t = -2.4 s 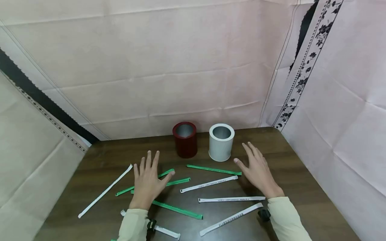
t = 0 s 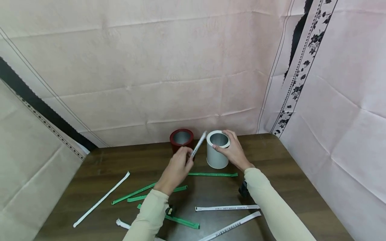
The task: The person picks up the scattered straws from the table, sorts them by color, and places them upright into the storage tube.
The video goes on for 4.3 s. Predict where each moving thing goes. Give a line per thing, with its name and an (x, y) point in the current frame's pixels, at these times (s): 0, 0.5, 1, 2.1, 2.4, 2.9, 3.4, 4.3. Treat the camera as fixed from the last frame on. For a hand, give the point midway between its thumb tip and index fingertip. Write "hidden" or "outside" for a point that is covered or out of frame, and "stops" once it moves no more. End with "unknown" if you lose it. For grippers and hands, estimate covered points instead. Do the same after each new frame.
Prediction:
white paper-wrapped straw: (194, 153) (205, 113) (214, 133) (217, 137) stops
white paper-wrapped straw: (228, 208) (228, 208) (228, 208) (230, 208) (222, 204) (198, 180) (195, 122) (207, 127)
left hand: (192, 156) (204, 114) (213, 132) (229, 207) (221, 205) (196, 182) (195, 122) (205, 127)

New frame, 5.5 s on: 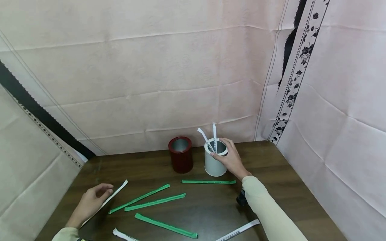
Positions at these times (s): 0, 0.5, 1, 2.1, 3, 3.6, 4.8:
white paper-wrapped straw: (103, 205) (102, 206) (107, 202) (145, 170) (188, 135) (211, 136) (211, 142)
left hand: (112, 189) (109, 197) (110, 201) (149, 166) (187, 129) (210, 134) unknown

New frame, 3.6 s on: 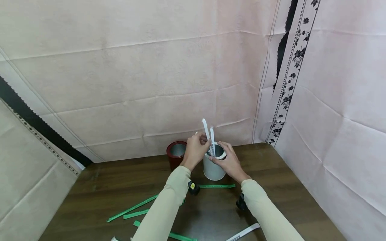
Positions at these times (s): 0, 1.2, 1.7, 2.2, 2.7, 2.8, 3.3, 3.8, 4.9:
white paper-wrapped straw: (232, 239) hidden (210, 220) (193, 139) (202, 140) (204, 147) (207, 152) stops
white paper-wrapped straw: outside outside outside outside outside outside outside outside (180, 171)

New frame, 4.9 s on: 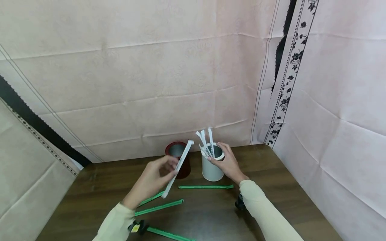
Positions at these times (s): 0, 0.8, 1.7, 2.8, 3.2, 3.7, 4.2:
white paper-wrapped straw: (178, 169) (215, 128) (206, 144) hidden hidden hidden hidden
dark red storage tube: (178, 159) (178, 159) (178, 159) (178, 159) (178, 159) (173, 158) (169, 161)
left hand: (178, 170) (213, 126) (198, 143) outside (156, 228) (165, 151) (172, 151)
right hand: (210, 150) (210, 150) (210, 150) (215, 150) (188, 158) (184, 149) (182, 156)

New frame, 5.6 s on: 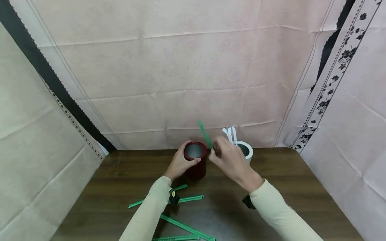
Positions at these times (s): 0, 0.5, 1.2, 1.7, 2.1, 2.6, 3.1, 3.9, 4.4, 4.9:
green paper-wrapped straw: (210, 145) (193, 143) (189, 151) stops
green paper-wrapped straw: (141, 202) (141, 202) (141, 202) (141, 202) (141, 202) (165, 190) (168, 146) (192, 134) (194, 142) (194, 142)
left hand: (194, 148) (194, 148) (193, 149) (183, 148) (164, 187) (165, 190) (168, 145) (190, 132) (177, 136) (171, 194)
right hand: (211, 149) (191, 143) (199, 151) (192, 149) stops

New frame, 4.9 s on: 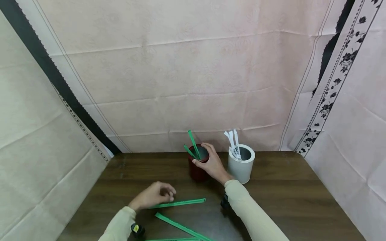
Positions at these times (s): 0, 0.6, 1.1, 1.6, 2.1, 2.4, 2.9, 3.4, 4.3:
green paper-wrapped straw: (176, 204) (176, 204) (175, 164) (194, 137) (209, 153) stops
green paper-wrapped straw: (186, 230) (186, 230) (186, 230) (186, 230) (186, 230) (186, 230) (185, 229) (188, 218) (188, 131)
left hand: (173, 195) (177, 203) (174, 165) (192, 136) (198, 151) (184, 166) (180, 223) (183, 217) (189, 134)

